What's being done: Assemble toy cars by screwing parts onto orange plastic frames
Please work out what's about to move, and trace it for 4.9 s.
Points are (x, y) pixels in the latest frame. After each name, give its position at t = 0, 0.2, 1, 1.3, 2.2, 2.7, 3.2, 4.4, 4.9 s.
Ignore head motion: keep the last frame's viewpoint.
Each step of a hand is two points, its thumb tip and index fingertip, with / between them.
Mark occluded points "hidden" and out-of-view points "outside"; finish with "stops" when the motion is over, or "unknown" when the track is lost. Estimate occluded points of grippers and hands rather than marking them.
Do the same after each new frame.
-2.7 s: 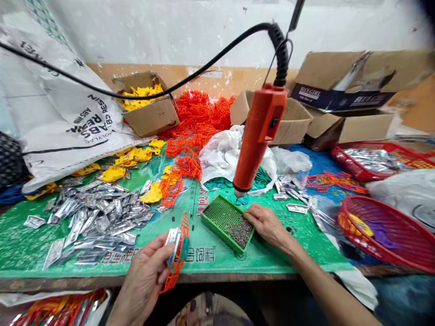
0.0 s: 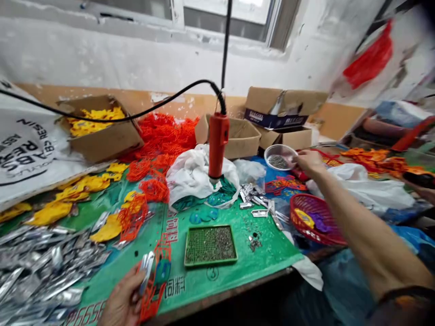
green screw tray: (211, 245) (211, 245) (211, 245) (211, 245) (211, 245) (211, 245) (211, 245) (201, 258) (197, 260)
orange toy car frame assembly: (154, 279) (152, 282) (154, 280) (153, 279) (153, 284) (154, 283) (155, 281) (164, 268) (161, 265)
clear plastic bowl: (281, 158) (272, 190) (221, 230) (221, 233) (266, 188) (270, 165) hidden hidden hidden
right hand: (289, 150)/(283, 154) (280, 178)/(284, 187) (238, 222)/(234, 222) (241, 229)/(235, 225) (273, 189)/(274, 192) (275, 163)/(280, 162) unknown

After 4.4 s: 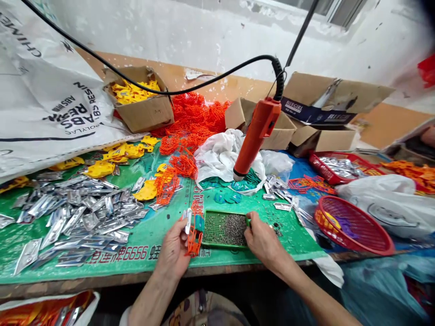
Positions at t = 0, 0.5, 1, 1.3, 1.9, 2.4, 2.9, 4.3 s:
green screw tray: (225, 230) (224, 230) (237, 220) (227, 218) (230, 221) (219, 218) (236, 220) (224, 215)
orange toy car frame assembly: (194, 230) (191, 227) (187, 226) (174, 220) (189, 212) (188, 201) (202, 200) (194, 201)
left hand: (190, 218)/(185, 222) (188, 217)/(183, 221) (183, 217)/(178, 220) (181, 214)/(176, 210) (191, 205)/(191, 201) (197, 200)/(196, 199) (203, 204)/(203, 202) (199, 205)/(199, 206)
right hand: (249, 229)/(245, 218) (245, 224)/(239, 222) (256, 212)/(250, 208) (248, 208)/(242, 203) (245, 207)/(238, 204) (245, 211)/(239, 205) (254, 214)/(249, 207) (248, 211)/(241, 204)

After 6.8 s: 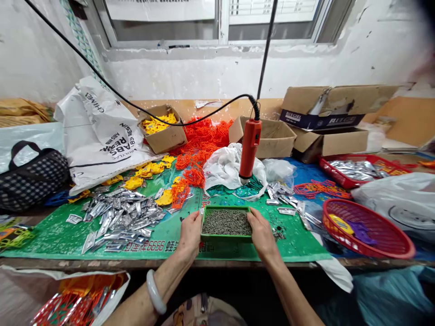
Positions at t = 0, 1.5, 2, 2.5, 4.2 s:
green screw tray: (226, 224) (228, 231) (236, 235) (240, 227) (228, 215)
orange toy car frame assembly: (202, 213) (192, 222) (188, 225) (186, 224) hidden
left hand: (207, 217)/(210, 220) (192, 219)/(195, 216) (189, 218)/(189, 216) (189, 217)/(189, 216) unknown
right hand: (251, 222)/(247, 214) (243, 216)/(242, 223) (227, 210)/(227, 214) (261, 216)/(256, 215) (250, 225)/(247, 228)

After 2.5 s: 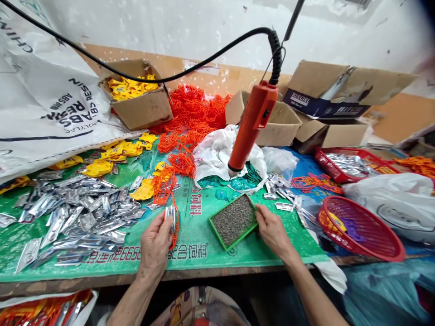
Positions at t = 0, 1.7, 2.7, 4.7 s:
green screw tray: (234, 222) (222, 214) hidden (216, 232)
orange toy car frame assembly: (173, 224) hidden (175, 227) (176, 240)
right hand: (259, 212)/(252, 209) (247, 223)/(245, 226) unknown

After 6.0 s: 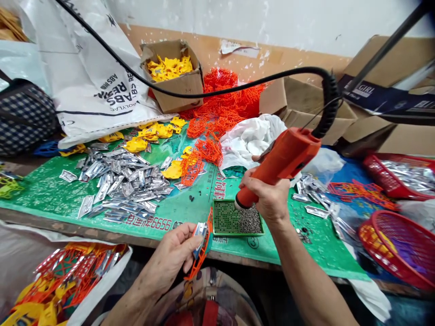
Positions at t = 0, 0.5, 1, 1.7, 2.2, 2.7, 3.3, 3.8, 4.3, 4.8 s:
orange electric screwdriver: (279, 165) (276, 166) (276, 166) (312, 185) (304, 184) (303, 185) (309, 181) (297, 175) (291, 172) (281, 175)
left hand: (207, 234)/(206, 241) (208, 233)/(208, 233) (213, 234)/(213, 231) (216, 237)/(215, 233) (217, 236)/(216, 233) (216, 234)/(216, 232) (218, 235)/(217, 234) (218, 236)/(218, 234) (211, 231)/(211, 228) (210, 229)/(210, 228)
right hand: (242, 176)/(251, 159) (241, 178)/(250, 159) (241, 178)/(249, 169) (249, 203)/(263, 184) (236, 207)/(252, 164) (237, 213)/(243, 198) (233, 211)/(243, 179) (222, 213)/(229, 179) (245, 187)/(255, 183) (240, 188)/(249, 185)

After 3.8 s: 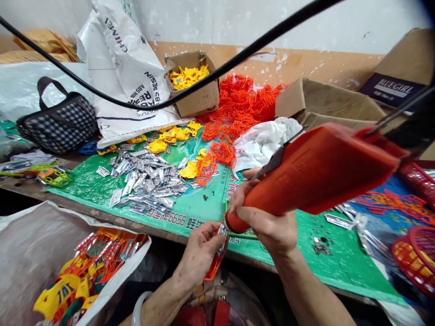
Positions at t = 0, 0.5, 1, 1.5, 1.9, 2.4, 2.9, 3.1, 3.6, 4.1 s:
orange toy car frame assembly: (220, 246) (217, 237) (218, 236) (217, 236) (217, 235) (219, 233) (218, 234) (218, 235) (217, 232) (217, 230)
orange electric screwdriver: (313, 174) (308, 174) (297, 177) (295, 177) (301, 174) (326, 173) (307, 172) (303, 174) (288, 177) (309, 178)
left hand: (231, 234)/(231, 232) (224, 228)/(224, 226) (223, 226)/(223, 226) (222, 226)/(223, 226) (220, 224)/(219, 226) (221, 223)/(221, 225) (221, 223)/(224, 228) (222, 224)/(223, 228) unknown
right hand: (238, 209)/(244, 178) (260, 187)/(269, 183) (255, 188)/(264, 186) (252, 190)/(264, 181) (257, 188)/(265, 187) (253, 202)/(267, 156) (235, 207)/(238, 182) (233, 210)/(236, 199) (215, 221)/(223, 222) (228, 213)/(234, 205)

